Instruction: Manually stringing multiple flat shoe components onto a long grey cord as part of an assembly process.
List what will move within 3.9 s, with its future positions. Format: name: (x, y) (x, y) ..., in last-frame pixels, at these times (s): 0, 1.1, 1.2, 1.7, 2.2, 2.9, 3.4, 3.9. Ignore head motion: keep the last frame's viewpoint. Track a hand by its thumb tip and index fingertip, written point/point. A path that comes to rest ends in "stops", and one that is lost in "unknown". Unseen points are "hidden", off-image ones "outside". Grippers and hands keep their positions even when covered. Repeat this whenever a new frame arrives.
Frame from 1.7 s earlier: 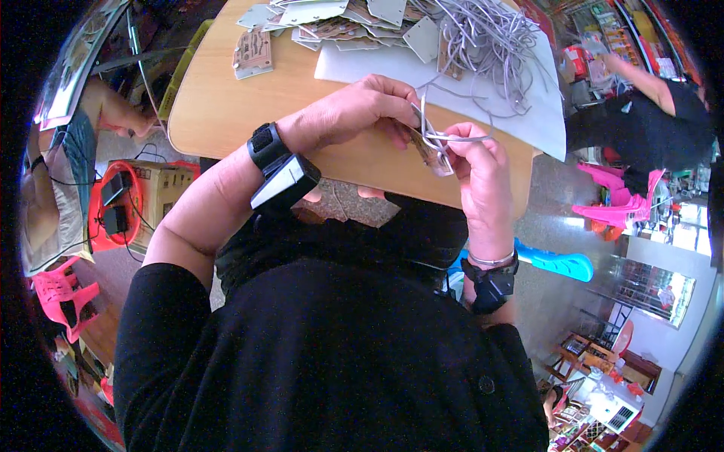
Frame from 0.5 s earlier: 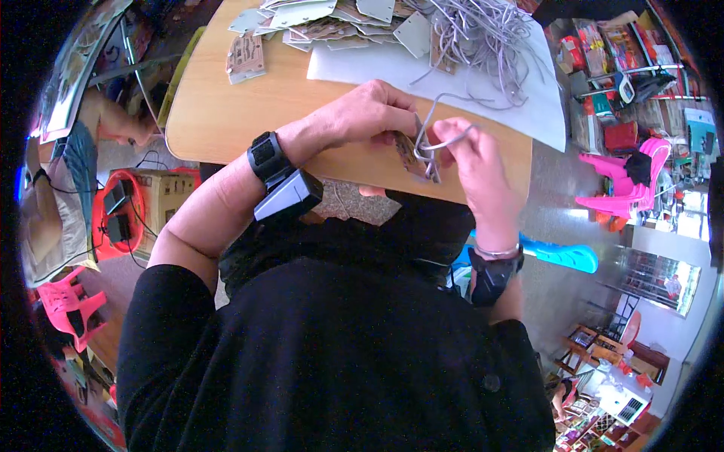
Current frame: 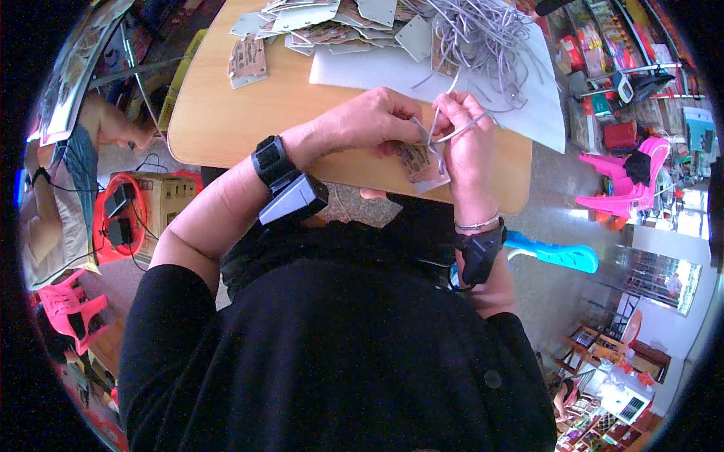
small stack of flat brown printed shoe pieces: (422, 165) (430, 113) (420, 105) (419, 98) (417, 90) (411, 90) (409, 94) (419, 107)
long grey cord: (433, 138) (439, 87) (433, 86) (427, 88) (426, 83) (422, 82) (422, 84) (409, 97)
left hand: (420, 139)/(418, 141) (405, 94)/(414, 109) (399, 94)/(409, 106) (408, 95)/(411, 104) (404, 90)/(403, 98) (402, 92)/(396, 95) (402, 94)/(398, 92) (405, 88)/(407, 95)
right hand: (444, 94)/(443, 100) (532, 103)/(520, 80) (451, 114)/(446, 110) (413, 109)/(424, 113) (410, 99)/(421, 99) (412, 98)/(413, 92) (417, 102)/(419, 99) (440, 146)/(432, 149)

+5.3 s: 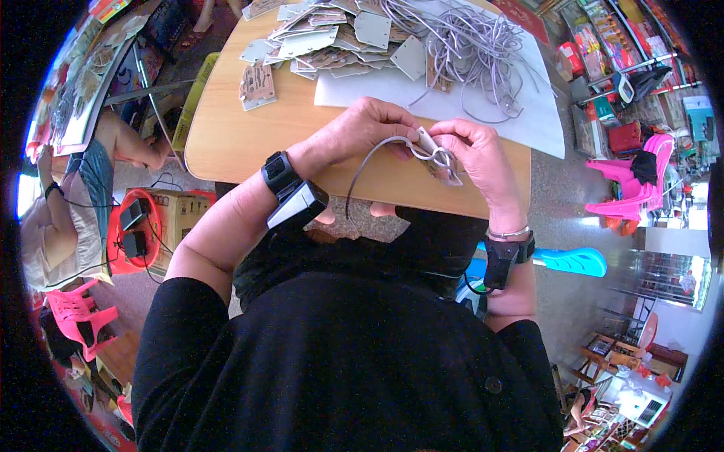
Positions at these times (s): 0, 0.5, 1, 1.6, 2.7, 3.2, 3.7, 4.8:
small stack of flat brown printed shoe pieces: (436, 157) (436, 155) (431, 166) (433, 164) (425, 167) (433, 135) (442, 149) (425, 158)
long grey cord: (421, 151) (421, 151) (419, 161) (419, 159) (410, 143) (416, 118) (430, 129) (420, 141)
left hand: (416, 133)/(419, 135) (414, 130)/(418, 132) (414, 138)/(417, 142) (416, 140)/(418, 142) (414, 134)/(418, 138) (411, 114)/(417, 120) (414, 130)/(417, 127) (406, 126)/(415, 129)
right hand: (439, 138)/(430, 135) (440, 134)/(433, 134) (431, 138)/(425, 139) (433, 135)/(428, 136) (424, 130)/(422, 127) (459, 141)/(481, 108) (449, 154)/(453, 149) (428, 172)/(440, 175)

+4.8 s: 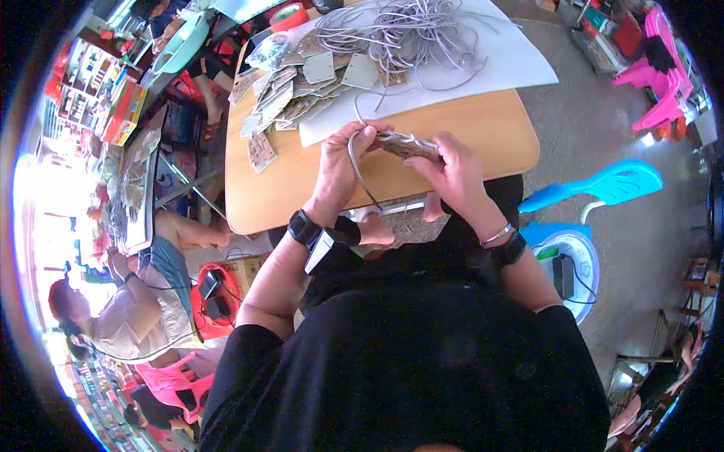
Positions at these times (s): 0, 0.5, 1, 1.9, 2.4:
small stack of flat brown printed shoe pieces: (406, 148) (382, 148) (384, 141) (386, 148) (378, 153)
long grey cord: (394, 136) (379, 136) (379, 131) (381, 137) (378, 141)
left hand: (373, 130)/(386, 128) (362, 113)/(373, 119) (355, 126)/(365, 122) (357, 130)/(367, 126) (356, 119)/(367, 125)
right hand: (414, 158)/(430, 156) (395, 169)/(419, 172) (403, 154)/(418, 149) (392, 167)/(413, 164) (391, 181)/(406, 170)

